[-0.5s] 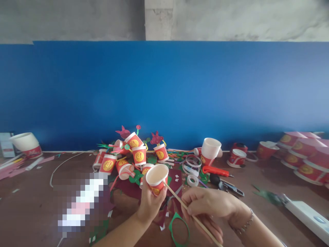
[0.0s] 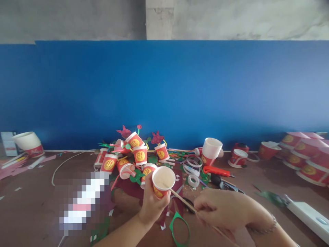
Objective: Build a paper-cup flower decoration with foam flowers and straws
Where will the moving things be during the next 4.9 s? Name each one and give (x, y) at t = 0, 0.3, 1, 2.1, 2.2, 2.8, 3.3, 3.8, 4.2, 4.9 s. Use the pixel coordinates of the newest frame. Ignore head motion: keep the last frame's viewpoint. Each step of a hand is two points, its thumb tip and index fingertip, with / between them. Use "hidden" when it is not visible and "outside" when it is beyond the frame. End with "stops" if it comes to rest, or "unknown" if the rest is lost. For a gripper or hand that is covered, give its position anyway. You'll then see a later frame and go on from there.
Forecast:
red paper cup with yellow emblem: (163, 183) (160, 180) (171, 191) (172, 193) (175, 195) (165, 183) (161, 183) (162, 181) (165, 183) (165, 183)
long wooden stick: (198, 213) (209, 210) (186, 176) (181, 182) (179, 188) (168, 188) (187, 223) (189, 216) (191, 212) (196, 213)
left hand: (166, 189)/(157, 172) (164, 186)/(156, 170) (172, 200)/(167, 175) (172, 202)/(170, 177) (174, 203)/(173, 178) (175, 195)/(170, 175) (163, 181)/(161, 173) (170, 189)/(160, 172) (168, 191)/(162, 173) (170, 194)/(165, 176)
right hand: (203, 214)/(205, 227) (215, 212)/(215, 222) (196, 169)/(187, 169) (190, 176)/(181, 176) (190, 180)/(179, 176) (170, 199)/(167, 205) (188, 239)/outside unknown

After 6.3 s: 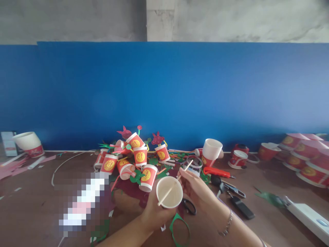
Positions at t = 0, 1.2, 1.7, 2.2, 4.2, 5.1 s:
red paper cup with yellow emblem: (169, 193) (170, 192) (171, 199) (172, 191) (179, 201) (177, 198)
long wooden stick: (175, 183) (190, 171) (188, 176) (186, 183) (205, 219) (205, 219)
left hand: (177, 204)/(170, 181) (176, 201)/(168, 178) (177, 209)/(168, 183) (176, 203)/(170, 184) (175, 211)/(179, 190) (175, 205)/(174, 188)
right hand: (178, 168)/(180, 176) (190, 160)/(188, 171) (184, 165)/(186, 178) (180, 175)/(182, 191) (183, 192)/(188, 199) (184, 195)/(190, 203)

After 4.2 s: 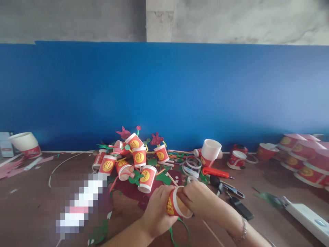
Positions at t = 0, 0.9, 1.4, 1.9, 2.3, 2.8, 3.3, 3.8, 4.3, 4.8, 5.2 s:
red paper cup with yellow emblem: (178, 202) (176, 200) (166, 186) (165, 184) (162, 171) (164, 164) (165, 168) (165, 167) (166, 168) (166, 168) (168, 170)
black-handled scissors: (187, 207) (187, 207) (187, 207) (184, 195) (182, 187) (186, 196) (185, 196) (184, 196) (184, 198) (185, 198) (185, 192)
left hand: (174, 212)/(179, 191) (174, 206)/(174, 189) (171, 195)/(165, 176) (165, 185)/(167, 179) (162, 171)/(163, 169) (162, 161)/(168, 167) (163, 165)/(172, 174) (166, 166)/(171, 169) (163, 164)/(173, 172) (164, 165)/(172, 172) (168, 168)/(172, 172)
right hand: (183, 193)/(188, 200) (183, 196)/(189, 204) (189, 185)/(188, 184) (182, 199)/(173, 189) (180, 184)/(177, 176) (176, 187)/(170, 190) unknown

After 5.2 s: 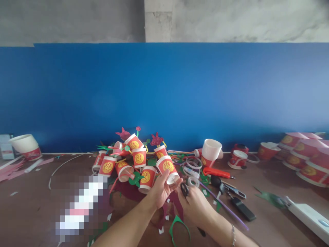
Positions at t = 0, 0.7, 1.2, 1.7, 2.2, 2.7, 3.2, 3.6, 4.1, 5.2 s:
black-handled scissors: (185, 193) (183, 196) (189, 196) (189, 193) (188, 192) (189, 196) (183, 195) (189, 195) (189, 195) (192, 196)
right hand: (179, 189)/(178, 197) (183, 193)/(177, 185) (178, 182)/(180, 193) (180, 186)/(180, 196) (181, 187)/(178, 196) (179, 182)/(179, 195) (182, 191)/(177, 189) (179, 182)/(177, 193) (177, 180)/(176, 194) (179, 179)/(180, 192)

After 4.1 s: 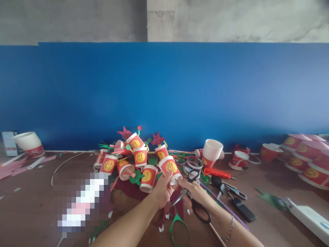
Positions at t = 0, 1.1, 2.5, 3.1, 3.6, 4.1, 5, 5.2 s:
red paper cup with yellow emblem: (170, 170) (170, 171) (170, 172) (171, 173) (166, 169) (174, 179) (178, 179) (180, 175)
black-handled scissors: (189, 195) (193, 195) (193, 194) (183, 191) (180, 212) (180, 222) stops
left hand: (172, 170)/(175, 172) (172, 170)/(175, 173) (171, 171)/(172, 171) (174, 170)/(173, 170) (176, 175)/(169, 164) (179, 182)/(168, 166) (182, 185)/(170, 165) (181, 182)/(167, 161)
right hand: (178, 179)/(177, 193) (180, 179)/(180, 191) (178, 182)/(178, 191) (186, 191)/(183, 189) (189, 208)/(185, 206) (184, 178)/(180, 180) (181, 176)/(179, 168) (183, 174)/(181, 166)

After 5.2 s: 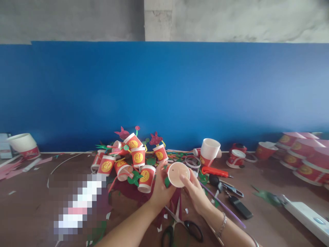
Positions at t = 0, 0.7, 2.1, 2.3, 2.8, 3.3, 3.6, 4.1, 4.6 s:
red paper cup with yellow emblem: (178, 175) (176, 174) (175, 186) (174, 186) (174, 185) (173, 187) (175, 189) (181, 175) (161, 185)
left hand: (179, 182)/(165, 161) (160, 167)/(162, 162) unknown
right hand: (181, 174)/(179, 166) (181, 173)/(173, 171) (170, 191)/(171, 171) (171, 191)/(171, 171) (172, 188)/(167, 176) (169, 198)/(163, 179) (164, 199)/(167, 178) (172, 181)/(172, 175) (172, 192)/(165, 179)

